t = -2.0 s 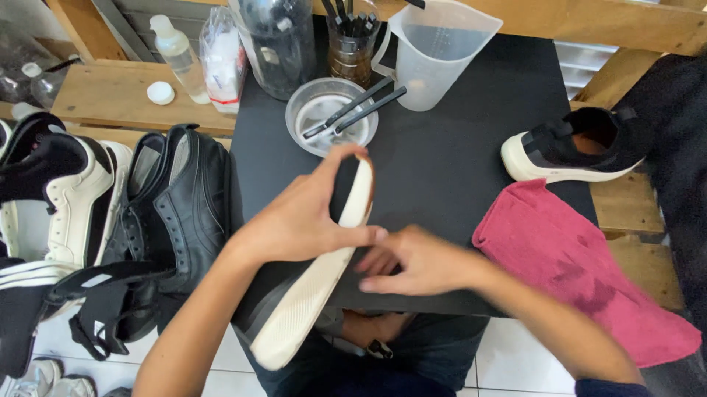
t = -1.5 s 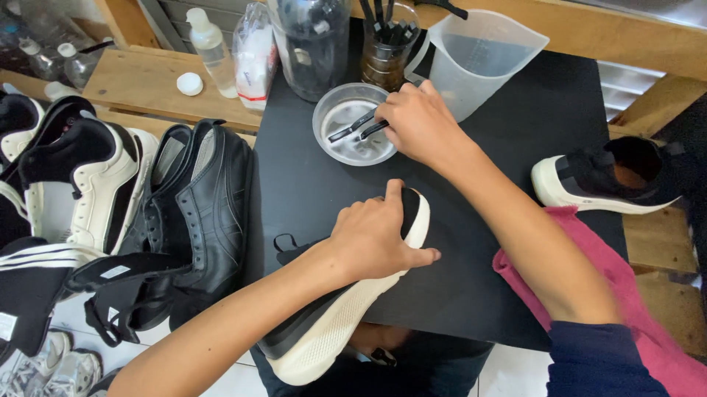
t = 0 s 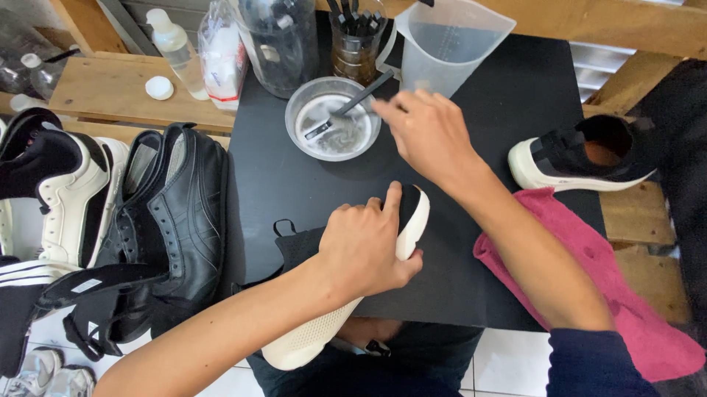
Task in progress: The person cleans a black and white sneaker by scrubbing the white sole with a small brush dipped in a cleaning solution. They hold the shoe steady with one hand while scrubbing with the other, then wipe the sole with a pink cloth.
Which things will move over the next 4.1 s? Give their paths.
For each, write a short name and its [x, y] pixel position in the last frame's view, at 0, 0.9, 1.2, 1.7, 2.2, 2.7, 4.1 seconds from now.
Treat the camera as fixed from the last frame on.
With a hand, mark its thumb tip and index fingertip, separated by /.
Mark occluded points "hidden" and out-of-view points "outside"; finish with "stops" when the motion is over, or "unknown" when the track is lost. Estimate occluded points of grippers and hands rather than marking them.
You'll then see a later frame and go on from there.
black sneaker with white and brown sole: [331, 278] [345, 275] [344, 273] [344, 273] [349, 278] [346, 275] [345, 271]
small black brush: [400, 108] [463, 189] [475, 172] [474, 173] [481, 182] [478, 170] [467, 169]
left hand: [417, 257]/[391, 186] [412, 266]/[403, 186] [418, 266]/[404, 186] [417, 264]/[403, 183] [426, 262]/[413, 188] [422, 259]/[408, 186] [416, 253]/[406, 184]
right hand: [389, 115]/[378, 111] [437, 177]/[468, 187] [453, 160]/[472, 174] [457, 160]/[471, 176] [462, 173]/[480, 183] [461, 162]/[479, 173] [448, 157]/[464, 177]

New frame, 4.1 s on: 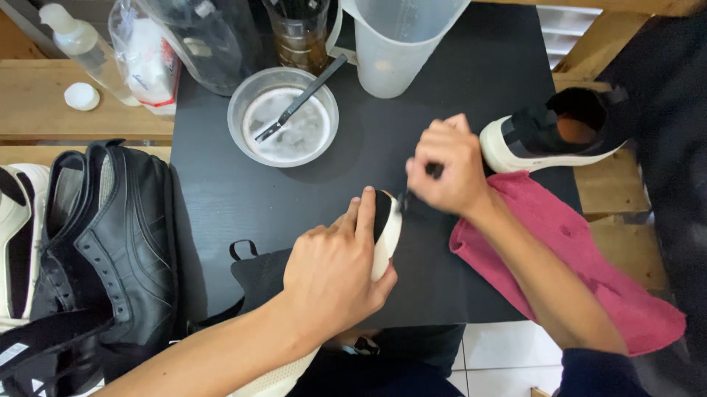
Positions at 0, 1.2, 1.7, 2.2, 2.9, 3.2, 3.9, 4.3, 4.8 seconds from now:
black sneaker with white and brown sole: [309, 293] [308, 292] [305, 292] [309, 294] [327, 280] [329, 281] [330, 281] [333, 285] [344, 287]
small black brush: [431, 172] [427, 180] [424, 186] [424, 185] [442, 184] [452, 168] [454, 167] [449, 190] [457, 184]
left hand: [386, 263]/[368, 190] [385, 261]/[364, 188] [383, 258]/[360, 185] [382, 246]/[356, 176] [416, 230]/[372, 167] [431, 249]/[369, 175] [436, 256]/[368, 181] [435, 276]/[389, 179] [413, 280]/[411, 185]
right hand: [412, 156]/[431, 176] [406, 164]/[429, 186] [406, 166]/[426, 187] [410, 163]/[425, 186] [437, 166]/[448, 183] [444, 146]/[462, 170] [442, 147]/[459, 164] [437, 175]/[456, 187] [444, 168]/[462, 179]

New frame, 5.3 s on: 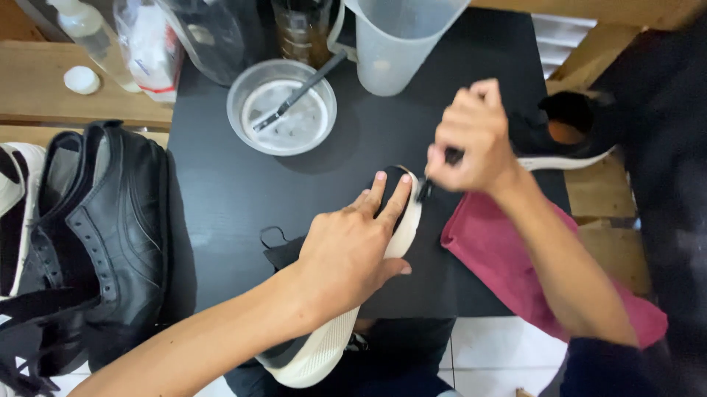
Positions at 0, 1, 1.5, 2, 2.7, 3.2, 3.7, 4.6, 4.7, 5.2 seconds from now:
small black brush: [451, 157] [448, 149] [447, 161] [440, 173] [443, 151] [435, 133] [430, 142] [445, 144] [439, 168] [441, 174]
left hand: [405, 273]/[407, 180] [407, 272]/[408, 180] [404, 276]/[406, 180] [405, 273]/[406, 179] [401, 272]/[402, 176] [399, 265]/[398, 172] [398, 267]/[395, 172] stops
right hand: [436, 143]/[450, 152] [433, 138]/[450, 147] [434, 145]/[451, 156] [429, 156]/[446, 170] [433, 136]/[446, 149] [418, 126]/[433, 139] [410, 137]/[428, 153] [436, 130]/[455, 153] [427, 155]/[444, 172] [426, 161]/[444, 181]

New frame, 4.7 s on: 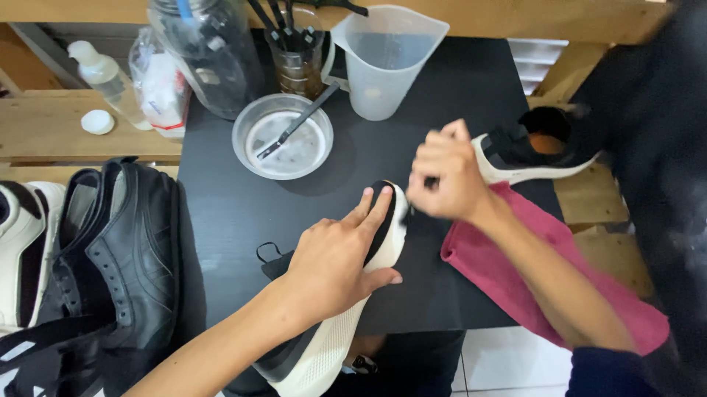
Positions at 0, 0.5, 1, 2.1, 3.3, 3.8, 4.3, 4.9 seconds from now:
small black brush: [429, 183] [431, 189] [424, 219] [440, 194] [414, 242] [409, 221] [405, 228] [410, 203]
left hand: [397, 281]/[386, 190] [394, 280]/[383, 188] [398, 281]/[386, 189] [394, 283]/[370, 198] [373, 311]/[370, 238] [371, 311]/[370, 241] [367, 319]/[365, 244] [367, 313]/[361, 241]
right hand: [417, 171]/[433, 186] [416, 177]/[435, 195] [415, 197]/[433, 219] [432, 175]/[445, 191] [407, 220]/[422, 234] [395, 205]/[412, 216] [388, 214]/[406, 223] [405, 189]/[412, 202]

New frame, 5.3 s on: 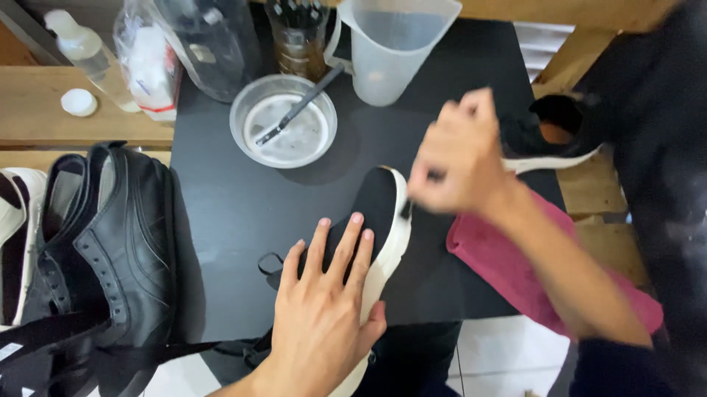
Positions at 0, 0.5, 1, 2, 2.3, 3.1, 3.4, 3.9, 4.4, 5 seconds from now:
small black brush: [433, 176] [438, 179] [439, 185] [430, 218] [426, 227] [442, 202] [446, 185] [444, 185] [436, 165] [419, 200]
right hand: [427, 157]/[441, 173] [429, 160]/[446, 172] [429, 164]/[444, 179] [426, 192]/[441, 213] [423, 199]/[440, 223] [439, 182]/[451, 202] [436, 161]/[451, 181] [433, 164]/[449, 182] [420, 145]/[442, 167] [403, 179]/[420, 200]

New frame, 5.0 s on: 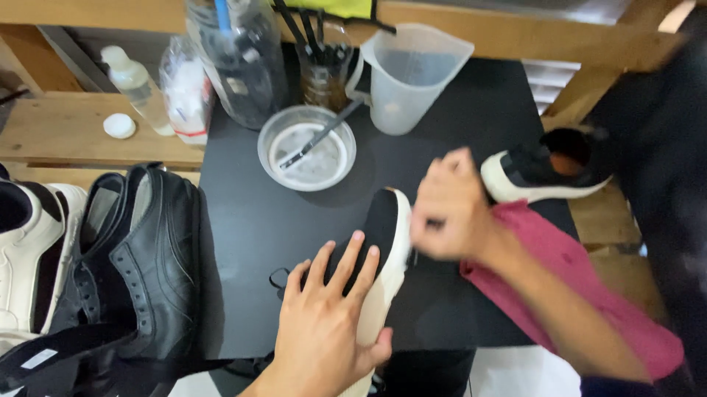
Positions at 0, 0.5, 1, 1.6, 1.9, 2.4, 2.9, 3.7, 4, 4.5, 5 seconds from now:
small black brush: [433, 224] [440, 202] [440, 194] [439, 178] [443, 174] [442, 178] [444, 183] [447, 188] [448, 186] [447, 190] [446, 206]
right hand: [418, 204]/[433, 224] [424, 181]/[442, 202] [426, 176]/[445, 199] [429, 163]/[447, 188] [436, 158]/[451, 183] [428, 162]/[446, 185] [433, 164]/[453, 189] [430, 172]/[449, 187] [430, 171]/[449, 186] [432, 173]/[449, 189] [429, 188]/[446, 204]

